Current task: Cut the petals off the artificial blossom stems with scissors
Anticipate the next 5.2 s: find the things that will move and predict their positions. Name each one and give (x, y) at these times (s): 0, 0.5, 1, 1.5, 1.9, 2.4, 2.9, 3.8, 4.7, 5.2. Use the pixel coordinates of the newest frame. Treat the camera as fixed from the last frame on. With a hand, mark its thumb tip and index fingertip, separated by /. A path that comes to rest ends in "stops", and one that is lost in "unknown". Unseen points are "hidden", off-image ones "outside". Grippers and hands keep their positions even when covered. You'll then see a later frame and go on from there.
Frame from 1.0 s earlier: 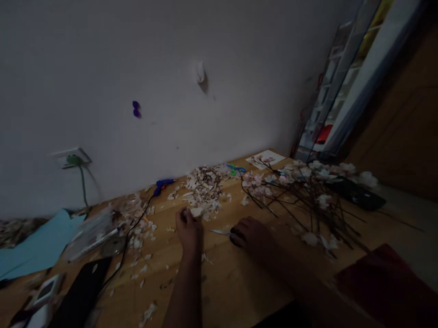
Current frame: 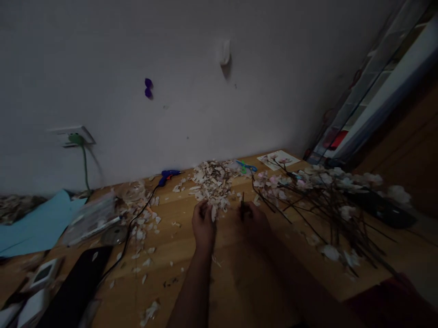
black-handled scissors: (242, 207) (230, 216) (231, 216) (236, 208) (230, 215) stops
small white blossom piece: (206, 207) (207, 207) (211, 206) (211, 211) (206, 210) (209, 212) (210, 212) (210, 211) (213, 211) (214, 212)
left hand: (210, 206)/(206, 202) (210, 206)/(208, 205) (215, 207)/(212, 202) (217, 208)/(213, 207) (211, 207)/(207, 209) (215, 210)/(213, 209) (216, 209)/(216, 211) stops
right hand: (240, 211)/(237, 207) (231, 223)/(231, 215) (234, 222)/(231, 218) (239, 216)/(236, 213) (233, 222)/(232, 215) stops

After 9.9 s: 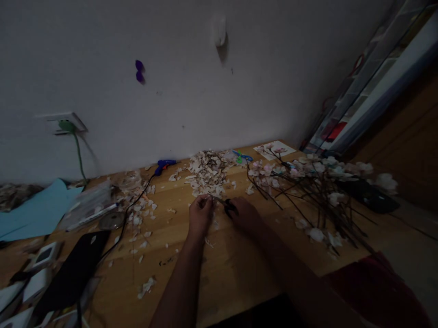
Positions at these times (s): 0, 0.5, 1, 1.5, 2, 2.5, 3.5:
black-handled scissors: (225, 204) (225, 204) (225, 205) (225, 205) (225, 204) (224, 205) (214, 219)
small white blossom piece: (207, 199) (207, 198) (206, 199) (205, 199) (206, 199) (207, 199) (161, 192)
left hand: (214, 197)/(212, 199) (211, 196)/(212, 199) (212, 197)/(210, 199) (211, 197)/(210, 197) (211, 197)/(210, 199) (212, 199)/(212, 201) (169, 201)/(163, 191)
right hand: (230, 210)/(228, 206) (230, 211)/(228, 206) (230, 211)/(228, 206) (230, 211)/(228, 207) (229, 211)/(227, 206) (229, 211)/(227, 206) (223, 221)/(214, 215)

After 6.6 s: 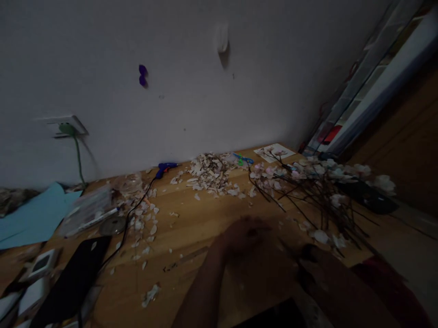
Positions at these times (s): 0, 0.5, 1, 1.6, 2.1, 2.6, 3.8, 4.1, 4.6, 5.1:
black-handled scissors: (301, 264) (204, 176) (198, 167) (212, 157) (204, 153) (204, 150) (203, 144) (199, 152) (204, 140) (220, 155)
left hand: (264, 235)/(272, 226) (202, 197)/(203, 191) (208, 197)/(210, 192) (208, 196)/(210, 191) (209, 196)/(212, 191) (207, 198)/(207, 193) (203, 196)/(205, 209) (204, 193)/(209, 207) (207, 194)/(212, 190) (209, 192)/(214, 189)
right hand: (294, 276)/(282, 239) (206, 180)/(203, 175) (202, 171)/(197, 168) (210, 164)/(214, 159) (199, 159)/(205, 158) (199, 153)/(203, 160) (201, 152)/(202, 153) (201, 160)/(201, 155) (201, 149)/(204, 151) (221, 158)/(221, 158)

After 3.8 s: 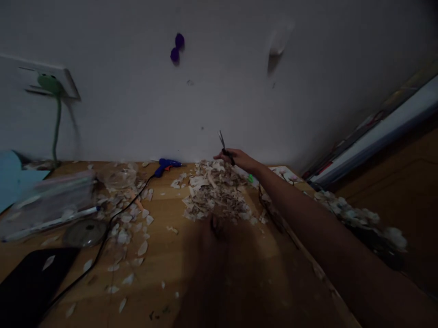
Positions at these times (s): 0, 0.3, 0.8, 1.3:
black-handled scissors: (224, 149) (210, 155) (222, 144) (231, 164)
left hand: (211, 211)/(213, 229) (212, 207)/(216, 225) (217, 209)/(222, 205) (219, 208)/(224, 203)
right hand: (220, 158)/(219, 159) (211, 165)/(211, 159) (217, 153)/(218, 156) (232, 168)/(232, 168)

